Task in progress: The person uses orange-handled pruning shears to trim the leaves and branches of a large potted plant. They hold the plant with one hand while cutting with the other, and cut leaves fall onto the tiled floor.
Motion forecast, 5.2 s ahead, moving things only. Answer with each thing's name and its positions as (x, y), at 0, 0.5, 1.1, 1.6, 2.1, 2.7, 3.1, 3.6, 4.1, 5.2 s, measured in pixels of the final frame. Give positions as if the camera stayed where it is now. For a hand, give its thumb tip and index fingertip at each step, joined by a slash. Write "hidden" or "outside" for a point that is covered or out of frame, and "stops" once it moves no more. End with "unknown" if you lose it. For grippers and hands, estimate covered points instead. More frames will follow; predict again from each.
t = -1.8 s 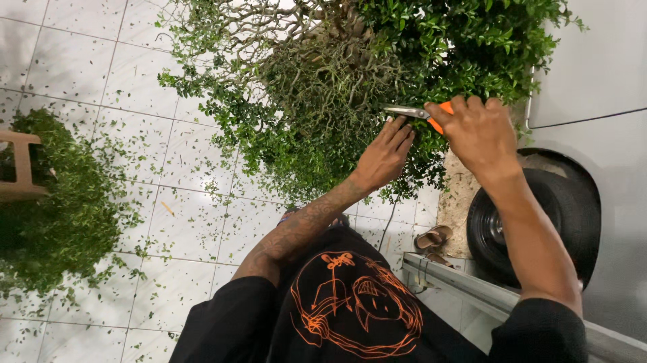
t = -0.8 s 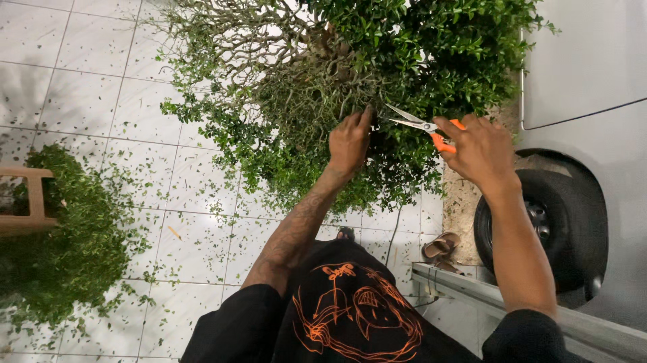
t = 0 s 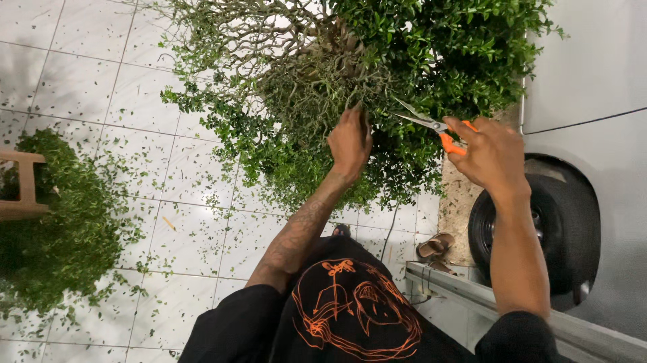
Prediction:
orange-handled pruning shears: (438, 126) (439, 132) (437, 133) (437, 137) (430, 135) (439, 134) (436, 135) (432, 138) (432, 140) (434, 144)
left hand: (366, 122)/(361, 108) (368, 120)/(370, 118) (394, 112)/(380, 105) (393, 119)/(381, 107) (394, 122)/(377, 104) (403, 116)/(389, 108) (392, 113)/(389, 110) (393, 115)/(386, 113) (390, 111)/(384, 114) (393, 115)/(385, 116)
right hand: (451, 154)/(448, 124) (452, 159)/(449, 128) (449, 160)/(447, 130) (446, 159)/(446, 133) (437, 159)/(436, 131) (444, 160)/(447, 130) (443, 162)/(443, 133) (437, 164)/(437, 133) (437, 166)/(438, 136) (433, 169)/(440, 140)

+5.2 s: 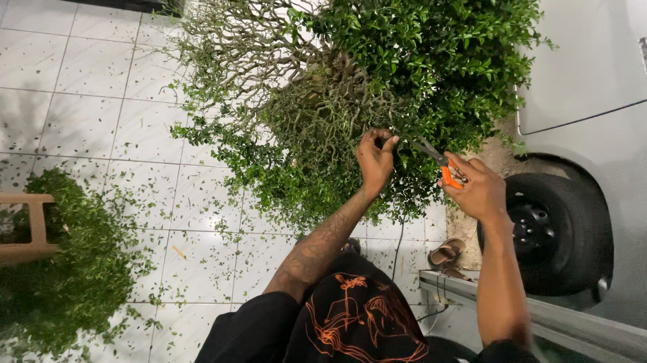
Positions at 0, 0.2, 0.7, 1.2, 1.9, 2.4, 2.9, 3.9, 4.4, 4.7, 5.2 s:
left hand: (400, 136)/(392, 138) (397, 136)/(390, 138) (400, 142)/(386, 133) (393, 135)/(390, 135) (382, 131)/(380, 135) stops
right hand: (443, 185)/(447, 156) (445, 188)/(448, 158) (453, 182)/(451, 158) (454, 182)/(451, 156) (462, 176)/(457, 151) (458, 176)/(453, 153) (450, 176)/(444, 154) stops

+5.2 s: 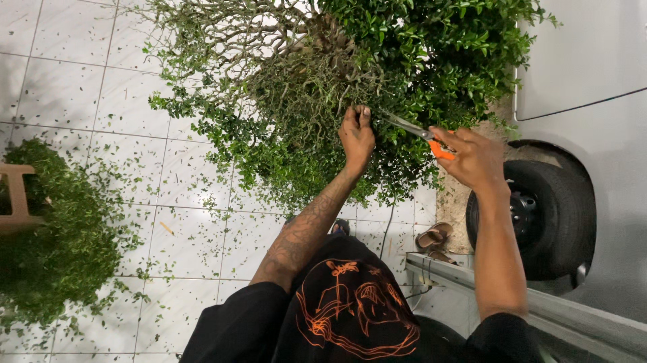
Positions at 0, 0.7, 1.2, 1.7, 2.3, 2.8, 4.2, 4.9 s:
orange-handled pruning shears: (427, 135) (422, 128) (439, 126) (437, 134) (436, 138) (433, 137) (437, 135) (435, 129)
left hand: (367, 109)/(368, 113) (365, 111)/(368, 113) (375, 111)/(371, 109) (376, 116)/(376, 115) (384, 121)/(379, 116) (384, 123)/(379, 116) (382, 115)/(377, 113) (382, 116)/(379, 110)
right hand: (439, 157)/(433, 131) (437, 149)/(430, 130) (444, 146)/(445, 123) (443, 152)/(443, 133) (449, 158)/(443, 137) (445, 154)/(440, 135) (449, 157)/(446, 134) (451, 153)/(442, 129)

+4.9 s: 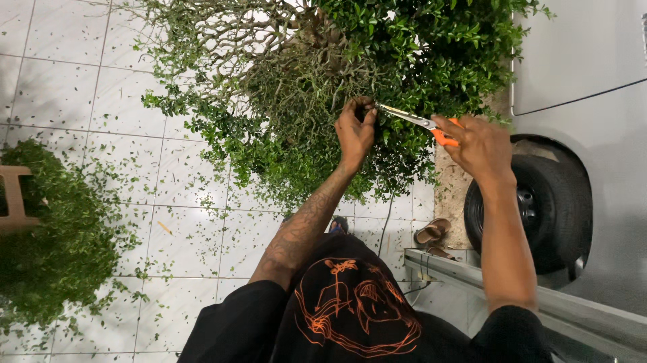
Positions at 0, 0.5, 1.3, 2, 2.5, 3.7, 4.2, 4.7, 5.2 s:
orange-handled pruning shears: (429, 124) (424, 124) (435, 126) (428, 126) (433, 125) (426, 123) (420, 121) (415, 121) (421, 119)
right hand: (445, 148)/(436, 124) (440, 146)/(432, 121) (448, 149)/(442, 123) (441, 149)/(435, 125) (443, 149)/(440, 123) (436, 146)/(432, 120) (430, 145)/(426, 118) (420, 144)/(419, 118) (420, 145)/(422, 117)

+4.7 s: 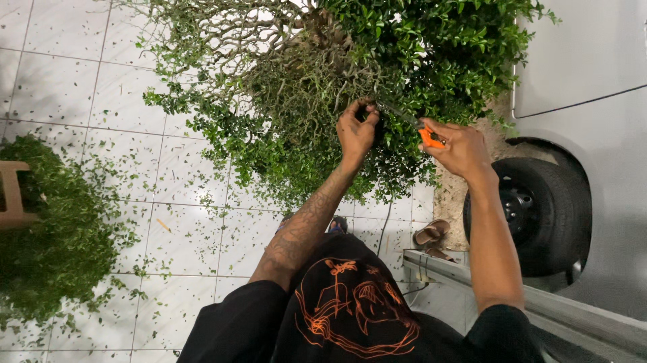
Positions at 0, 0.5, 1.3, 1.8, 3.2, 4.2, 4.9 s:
orange-handled pruning shears: (419, 124) (425, 122) (422, 127) (420, 126) (426, 123) (422, 141) (441, 144)
left hand: (381, 114)/(376, 110) (386, 110)/(382, 112) (377, 107)/(376, 106) (378, 107)/(376, 107) (370, 113)/(363, 104) (373, 127)/(363, 105) (374, 126)/(365, 104)
right hand: (424, 148)/(423, 121) (424, 149)/(426, 121) (425, 152)/(426, 125) (421, 158)/(422, 129) (428, 151)/(430, 121) (427, 168)/(425, 139) (438, 174)/(441, 141)

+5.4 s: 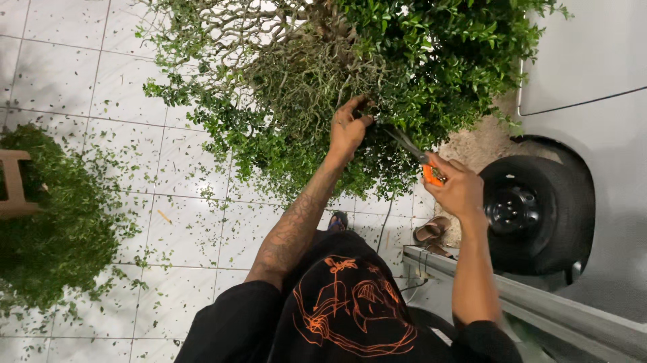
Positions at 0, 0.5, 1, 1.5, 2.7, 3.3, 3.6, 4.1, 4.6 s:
orange-handled pruning shears: (423, 158) (415, 147) (417, 150) (410, 139) (414, 143) (412, 135) (434, 136) (429, 145) (428, 146)
left hand: (374, 117)/(369, 97) (368, 114)/(364, 95) (374, 122)/(365, 101) (375, 121)/(354, 97) (363, 115)/(363, 118) (364, 116)/(363, 118) (360, 108)/(369, 117) (372, 100)/(379, 114) (373, 106)/(377, 118)
right hand: (423, 181)/(426, 155) (417, 161)/(419, 143) (419, 167)/(421, 148) (420, 162)/(419, 137) (421, 164)/(420, 140) (429, 157)/(421, 132) (434, 159)/(439, 133) (432, 169)/(437, 143) (429, 169)/(433, 143)

